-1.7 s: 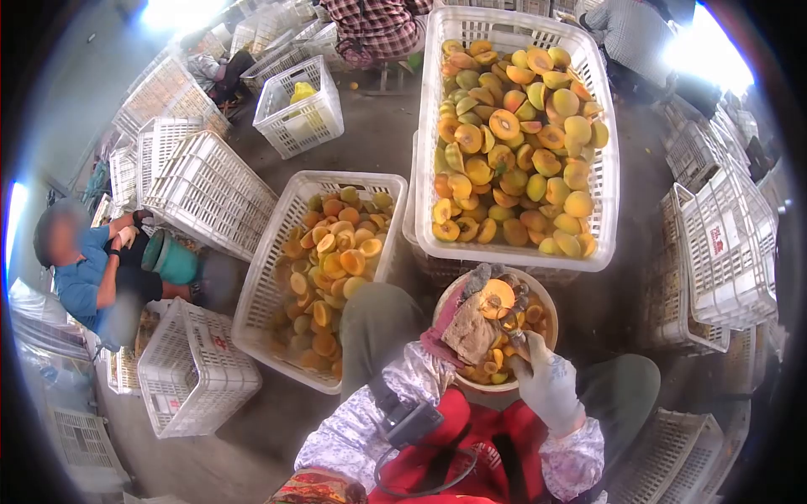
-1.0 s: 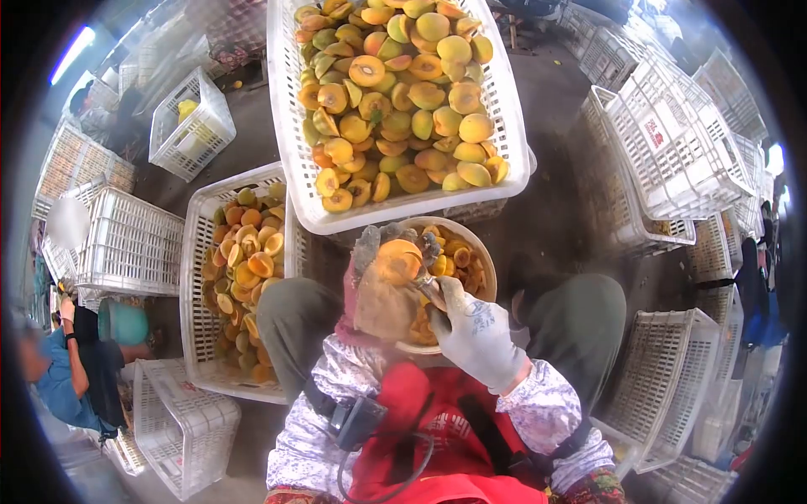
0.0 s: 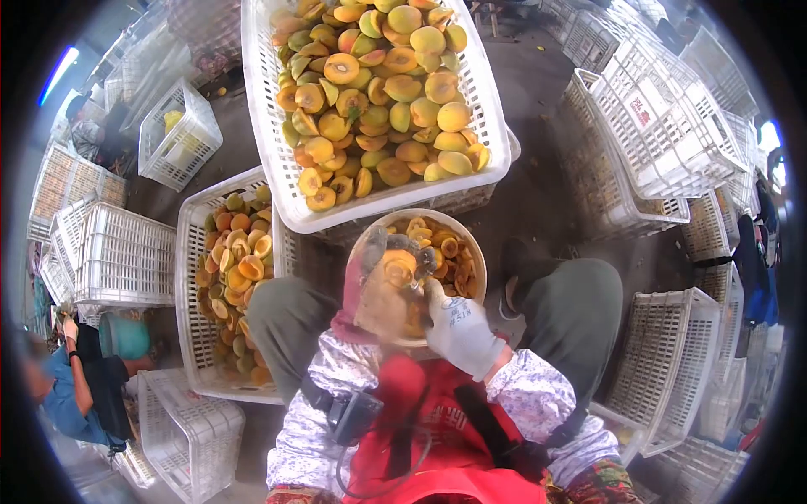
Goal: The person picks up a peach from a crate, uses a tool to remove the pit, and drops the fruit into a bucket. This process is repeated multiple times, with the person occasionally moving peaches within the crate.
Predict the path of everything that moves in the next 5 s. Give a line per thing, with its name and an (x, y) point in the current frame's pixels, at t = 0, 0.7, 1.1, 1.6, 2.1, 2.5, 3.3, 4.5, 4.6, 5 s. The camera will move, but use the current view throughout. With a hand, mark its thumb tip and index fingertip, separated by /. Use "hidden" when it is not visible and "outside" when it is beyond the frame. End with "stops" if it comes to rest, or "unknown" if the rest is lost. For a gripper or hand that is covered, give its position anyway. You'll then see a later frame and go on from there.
metal pitting knife: (421, 287) (418, 298) (420, 300) (419, 296) (420, 300) (435, 301) (444, 311) (455, 303) (453, 300) (421, 296)
yellow peach half: (397, 267) (402, 264) (407, 265) (407, 266) (405, 273) (375, 245) hidden hidden hidden hidden
left hand: (423, 263)/(422, 254) (385, 237)/(402, 246) (391, 239)/(412, 243) (396, 241)/(416, 248) (410, 258)/(413, 254) (347, 222)/(366, 226) (268, 273)/(252, 252) (211, 330)/(199, 321) (209, 292)/(196, 280) (252, 320)/(236, 301)
right hand: (423, 314)/(431, 291) (415, 325)/(418, 332) (410, 316)/(419, 324) (416, 324)/(423, 331) (418, 332)/(431, 344) (433, 319)/(441, 316) (443, 324)/(452, 308) (452, 316)/(450, 297) (453, 311)/(451, 292) (420, 308)/(424, 288)

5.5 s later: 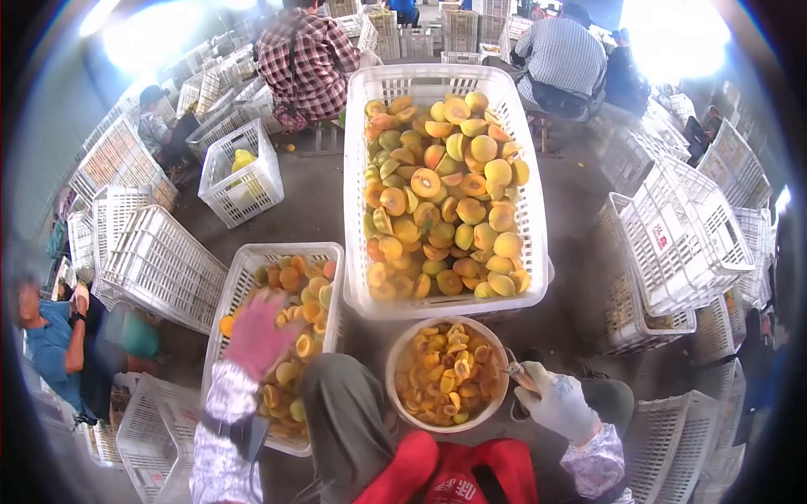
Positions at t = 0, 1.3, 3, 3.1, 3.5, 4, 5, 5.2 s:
metal pitting knife: (520, 374) (487, 420) (471, 380) (463, 398) (468, 390) (487, 395) (475, 391) (510, 361)
left hand: (298, 325)/(280, 294) (269, 420)/(267, 413) (255, 427)/(258, 420) (251, 424)/(252, 417) (241, 403)/(231, 390) (322, 315)/(320, 295) (285, 291)/(285, 271) (281, 265)/(274, 253)
right hand: (520, 389)/(526, 369) (485, 437)/(491, 423) (469, 398)/(469, 399) (464, 407)/(466, 404) (469, 411)/(469, 400) (480, 403)/(483, 386) (478, 401)/(480, 383) (513, 382)/(519, 365)

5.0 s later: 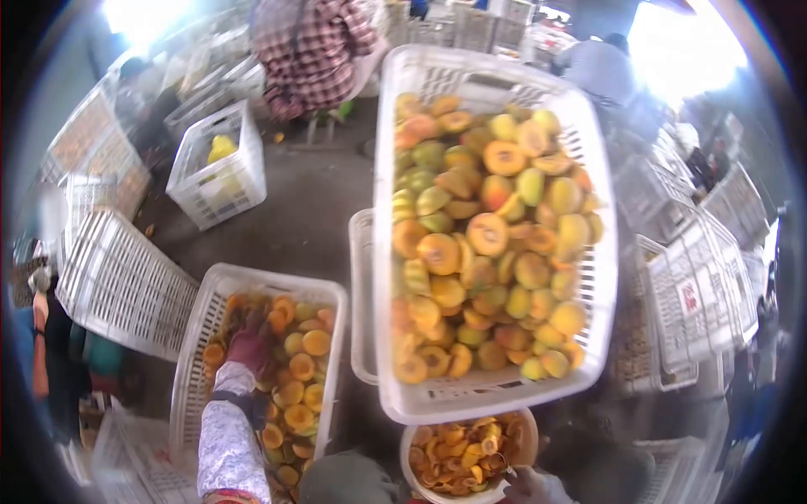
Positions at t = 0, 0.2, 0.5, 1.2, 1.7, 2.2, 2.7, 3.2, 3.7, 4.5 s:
metal pitting knife: (511, 476) (560, 456) (622, 429) (552, 452) (522, 434) (501, 454) (511, 467) (482, 481) (494, 495) outside
yellow peach half: (487, 233) (487, 233) (487, 233) (515, 430) (515, 445) (495, 432) (519, 452) outside hidden hidden
left hand: (268, 336)/(268, 310) (265, 316)/(256, 297) (479, 252)/(467, 206) (527, 446)/(525, 415) (526, 450)/(530, 425) (480, 413)/(505, 414) (533, 444)/(535, 448) (447, 447)/(452, 428) (448, 502)/(452, 484) outside
right hand: (513, 486)/(516, 468) (561, 477)/(568, 460) (612, 459)/(623, 434) (554, 468)/(568, 443) (524, 463)/(532, 448) (500, 474)/(512, 453) (511, 495)/(504, 482) (488, 494)/(491, 481) (510, 499)/(509, 493) outside

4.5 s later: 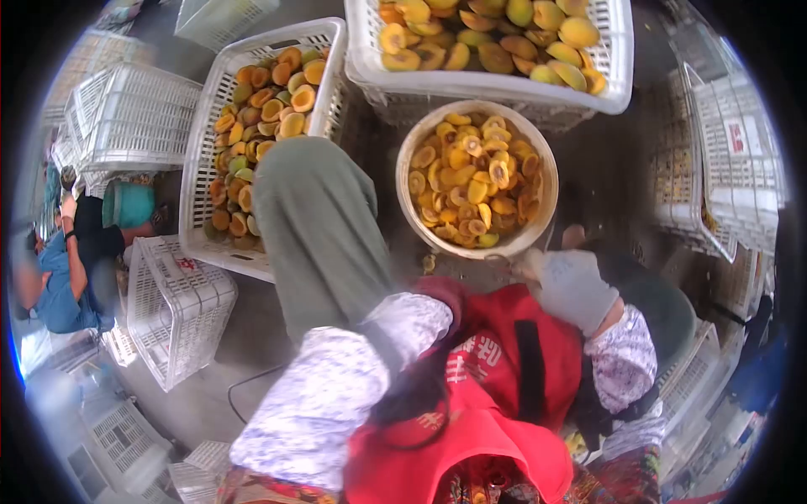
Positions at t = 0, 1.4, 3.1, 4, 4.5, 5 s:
metal pitting knife: (514, 265) (558, 216) hidden (603, 186) (610, 169) (542, 114)
yellow peach half: hidden hidden hidden (570, 7) (578, 8) (520, 82)
left hand: (474, 287)/(466, 277) (413, 238)/(411, 243) outside outside (587, 13)/outside (529, 73)/(538, 65)
right hand: (528, 280)/(533, 268) (571, 235)/(581, 231) (614, 169)/(609, 176) (610, 215)/(619, 198) (615, 201)/(622, 183) (549, 153)/(563, 118)

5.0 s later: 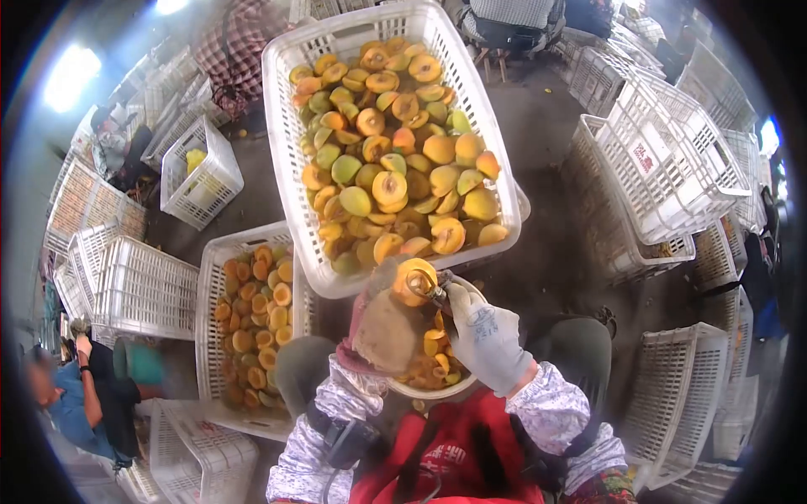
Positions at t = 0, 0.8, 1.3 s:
metal pitting knife: (438, 295) (421, 301) (427, 306)
yellow peach half: (415, 280) (397, 291) (402, 299)
left hand: (409, 285)/(421, 265) (361, 278)/(393, 265) (399, 292)/(413, 284)
right hand: (451, 320)/(453, 292) (427, 329)/(430, 312) (437, 337)/(439, 320)

